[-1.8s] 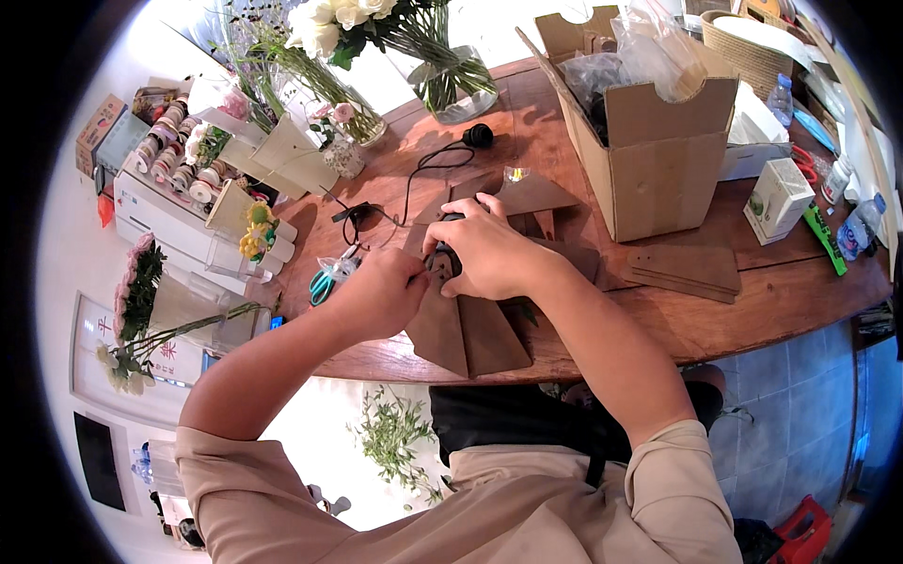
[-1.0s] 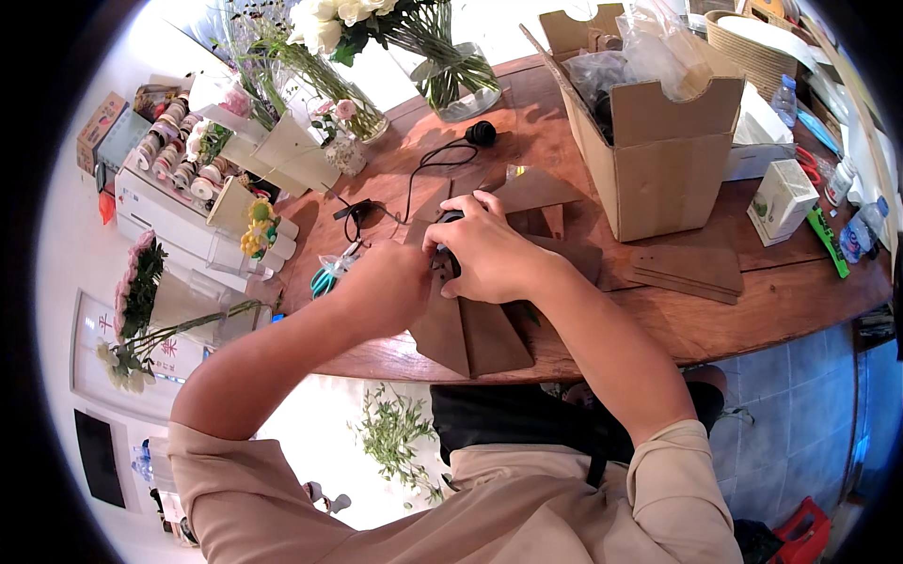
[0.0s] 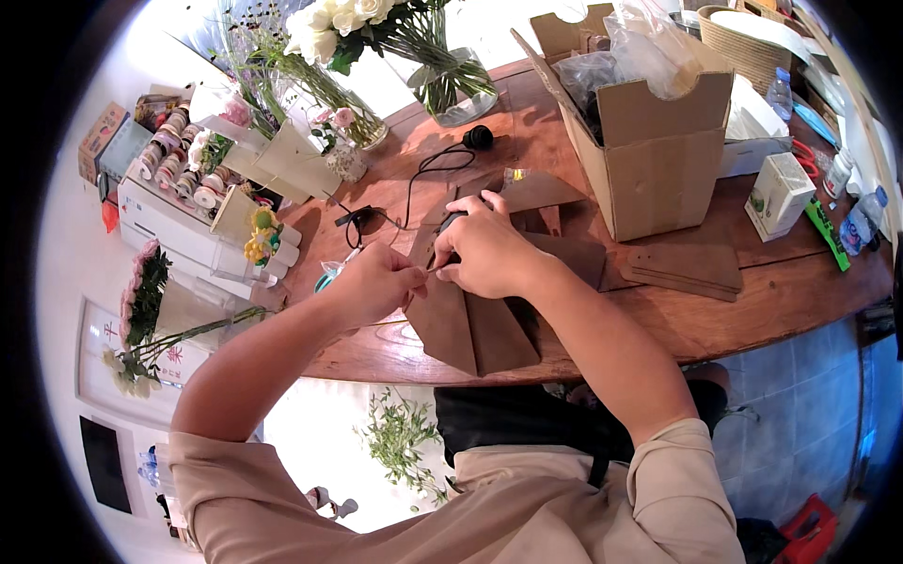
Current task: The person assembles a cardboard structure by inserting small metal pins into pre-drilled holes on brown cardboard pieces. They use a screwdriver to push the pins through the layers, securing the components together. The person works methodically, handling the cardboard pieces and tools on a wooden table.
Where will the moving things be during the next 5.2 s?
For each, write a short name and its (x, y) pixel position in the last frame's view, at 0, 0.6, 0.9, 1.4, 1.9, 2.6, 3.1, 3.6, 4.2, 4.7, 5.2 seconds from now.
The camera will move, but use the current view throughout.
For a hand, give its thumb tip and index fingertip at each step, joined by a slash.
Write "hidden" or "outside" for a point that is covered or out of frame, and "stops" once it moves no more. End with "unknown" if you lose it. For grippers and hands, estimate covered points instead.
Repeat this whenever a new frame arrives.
black-handled screwdriver: (427, 271) (415, 287) (410, 294) (402, 305) (397, 301) (422, 313) (426, 340) (446, 369) (476, 410) (422, 347) (423, 339)
brown fan-shaped lampshade with black hub: (474, 265) (472, 267) (466, 272) (451, 250) (384, 266) (384, 266) (384, 266) (384, 266) (384, 266) (410, 264) (439, 254)
brown tapered cardboard panel: (684, 264) (684, 264) (684, 264) (684, 264) (684, 264) (662, 264) (669, 266) (662, 268) (572, 321) (427, 324) (429, 314)
left hand: (423, 278)/(413, 296) (410, 292)/(404, 283) (403, 279)/(403, 269) (401, 313)/(410, 310) (400, 309)/(411, 298) (445, 328)/(418, 326) (439, 329)/(419, 339) (482, 359)/(459, 375) (500, 399)/(471, 407) (434, 345)/(434, 335) (428, 337)/(419, 335)
right hand: (450, 274)/(446, 269) (452, 287)/(449, 270) (452, 287)/(453, 262) (439, 246)/(449, 223) (529, 248)/(537, 227) (683, 281)/(682, 251) (704, 266)/(687, 251) (715, 241)/(700, 223) (639, 274)/(644, 250) (462, 246)/(461, 207) (469, 266)/(481, 236)

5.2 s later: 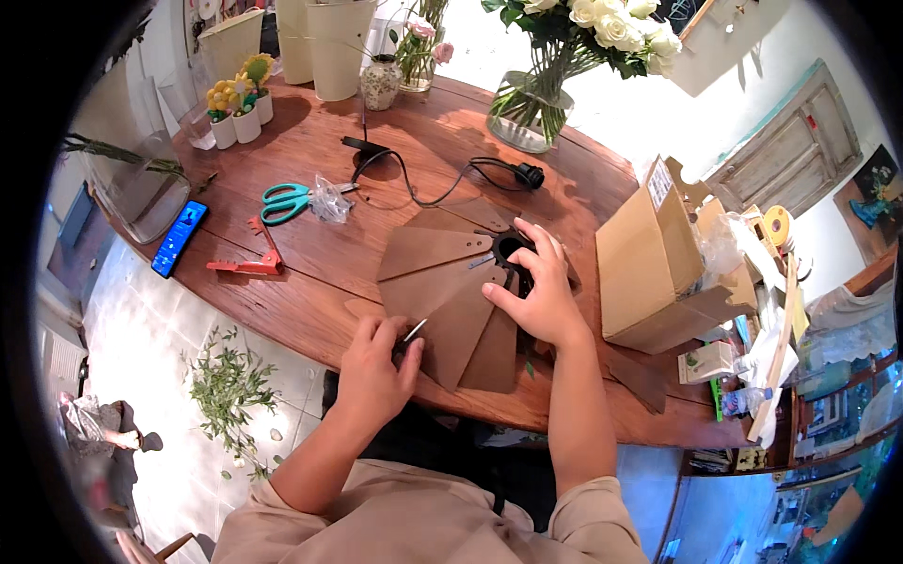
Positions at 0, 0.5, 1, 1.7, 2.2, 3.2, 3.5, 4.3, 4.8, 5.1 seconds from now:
black-handled screwdriver: (408, 338) (317, 189) (329, 195) (310, 187) (375, 259) (435, 325) (440, 349) (432, 349) (447, 340) (451, 335)
brown tapered cardboard panel: (459, 327) (455, 325) (468, 309) stops
left hand: (416, 340)/(405, 332) (330, 186)/(322, 181) (329, 207)/(327, 195) (316, 200)/(312, 190) (399, 246)/(396, 243) (453, 322)/(457, 306) (467, 347)/(474, 331) (433, 349)/(446, 328) (434, 352)/(442, 338) (434, 354)/(448, 337)
right hand: (488, 291)/(510, 271) (487, 284)/(509, 266) (569, 256)/(579, 248) (589, 243)/(584, 249) (554, 251)/(551, 235) (494, 318)/(492, 305) (477, 334)/(471, 336) (478, 320)/(466, 321) (483, 329)/(472, 328) (488, 318)/(472, 322)

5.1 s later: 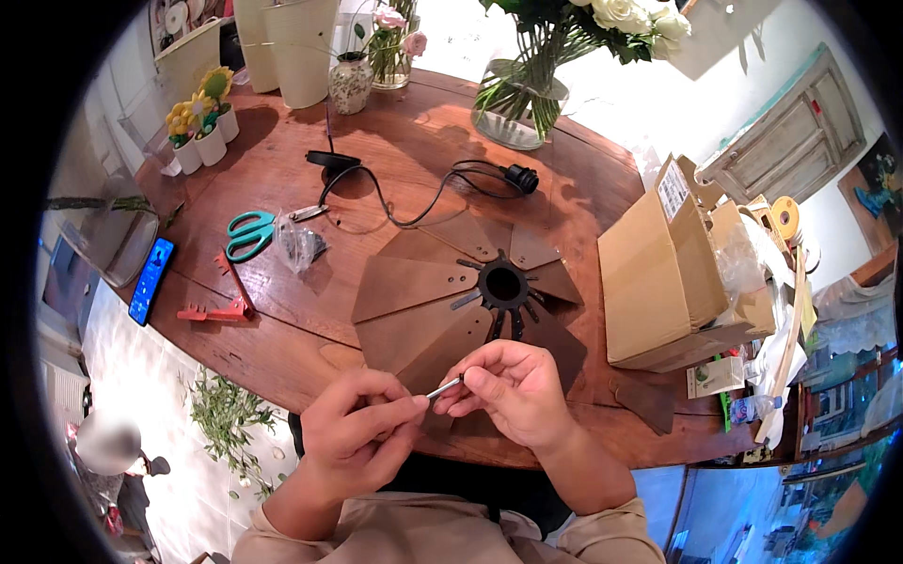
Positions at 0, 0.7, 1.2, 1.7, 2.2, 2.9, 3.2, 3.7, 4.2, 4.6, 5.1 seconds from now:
black-handled screwdriver: (430, 395) (385, 403) (404, 366) (412, 355) (402, 321) (401, 322) (380, 335) (402, 386) (400, 385) hidden hidden
brown fan-shaped lampshade with black hub: (485, 305) (485, 305) (485, 305) (484, 302) (478, 305) (465, 308) (473, 308) (473, 308) (473, 308) (480, 305) (482, 303)
brown tapered cardboard panel: (446, 350) (446, 350) (446, 350) (446, 350) (437, 384) (434, 385) (447, 356) (447, 356) (447, 356) (457, 354) (456, 352)
left hand: (414, 413)/(425, 401) (398, 407)/(360, 390) (415, 360)/(406, 346) (424, 346)/(418, 336) (399, 305)/(403, 311) (404, 307)/(406, 311) (377, 321)/(376, 326) (419, 378)/(411, 372) (417, 371)/(412, 366) (460, 408)/(444, 340) (457, 402)/(442, 338)
right hand: (471, 369)/(454, 372) (461, 376)/(444, 373) (466, 350)/(474, 335) (472, 332)/(484, 300) (458, 340)/(455, 318) (455, 340)/(447, 331) (452, 326)/(453, 319) (469, 370)/(475, 357) (485, 356)/(490, 347) (497, 331)/(502, 325) (497, 329)/(500, 324)

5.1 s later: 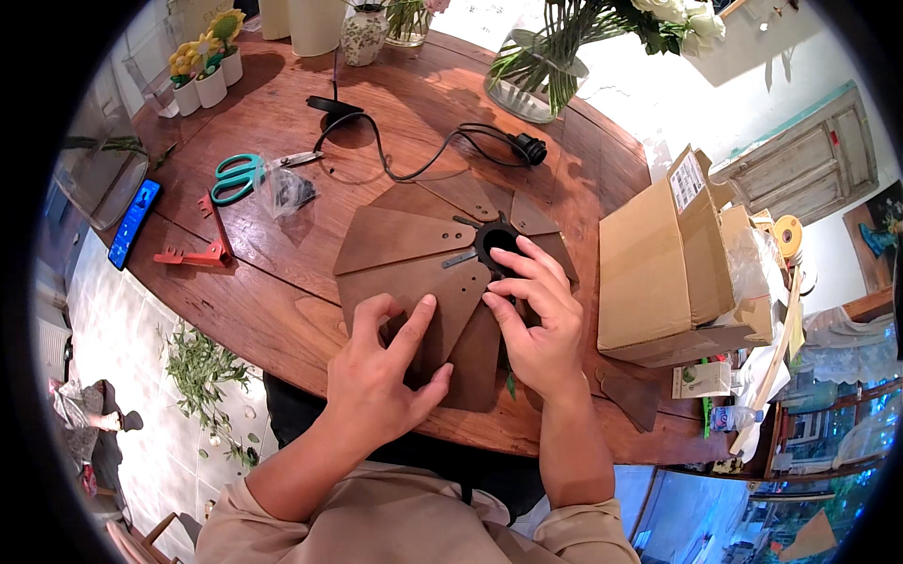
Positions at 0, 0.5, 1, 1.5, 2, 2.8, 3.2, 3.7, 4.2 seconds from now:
brown tapered cardboard panel: (442, 319) (444, 321) (449, 319) (450, 319) (389, 320) (450, 317) (449, 317) (446, 318) (431, 331)
left hand: (438, 373)/(429, 301) (445, 373)/(437, 301) (448, 374)/(442, 304) (449, 375)/(443, 305) (389, 379)/(371, 305) (443, 376)/(436, 301) (444, 376)/(436, 301) (441, 376)/(433, 302) (387, 297)/(395, 273)
right hand: (488, 299)/(493, 293) (480, 293)/(482, 282) (497, 285)/(500, 273) (488, 286)/(487, 274) (518, 284)/(526, 273) (488, 291)/(491, 276) (484, 291)/(483, 277) (482, 286)/(490, 266) (473, 288)/(471, 272)

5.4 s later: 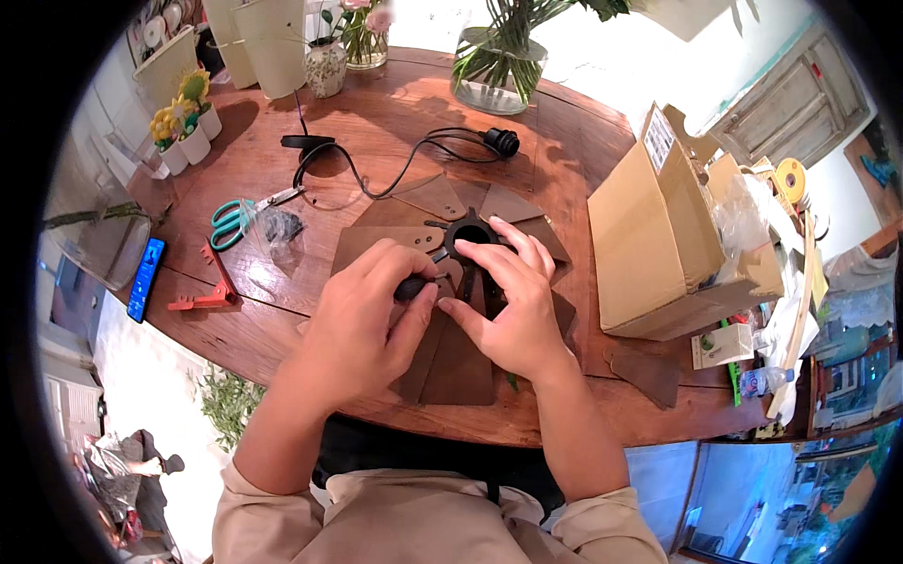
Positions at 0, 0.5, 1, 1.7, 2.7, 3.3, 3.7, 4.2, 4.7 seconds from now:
black-handled screwdriver: (416, 286) (445, 282) (410, 271) (437, 278) (342, 187) (235, 209) (256, 209) (267, 204) (228, 222)
brown tapered cardboard panel: (423, 345) (409, 342) (405, 334) (402, 331) (407, 333) stops
small clear plastic bag of screws: (274, 228) (274, 228) (274, 228) (274, 228) (274, 228) (265, 220) (274, 213) (276, 209) (274, 219)
left hand: (425, 290)/(426, 274) (441, 282)/(440, 272) (400, 275)/(420, 264) (429, 290)/(434, 279) (331, 203)/(353, 176) (249, 219)/(241, 217) (268, 224)/(260, 214) (270, 219)/(265, 208) (252, 211)/(253, 213)
right hand: (445, 303)/(455, 250) (427, 295)/(443, 246) (411, 289)/(427, 242) (407, 285)/(422, 243) (418, 291)/(435, 243) (426, 288)/(447, 242) (432, 289)/(453, 246) (429, 303)/(459, 243) (464, 289)/(481, 259)

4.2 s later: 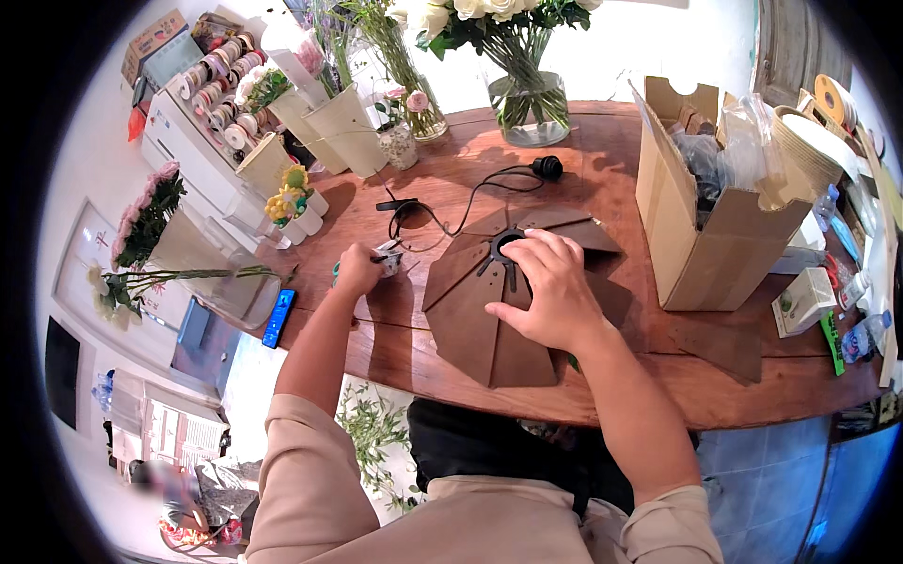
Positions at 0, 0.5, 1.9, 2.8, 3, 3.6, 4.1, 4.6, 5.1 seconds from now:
black-handled screwdriver: (378, 258) (346, 271) (453, 310) (476, 300) (475, 277) (485, 268) (477, 266) (464, 299) (459, 308)
left hand: (383, 269)/(377, 261) (364, 261)/(365, 263) (458, 342)/(453, 316) (495, 315)/(495, 315) (493, 299)/(489, 295) (494, 297)/(492, 289) (493, 291)/(490, 285) (469, 301)/(468, 289) (469, 307)/(466, 299)
right hand: (495, 303)/(508, 252) (514, 285)/(520, 258) (526, 308)/(517, 296) (507, 316)/(493, 304) (510, 307)/(503, 266) stops

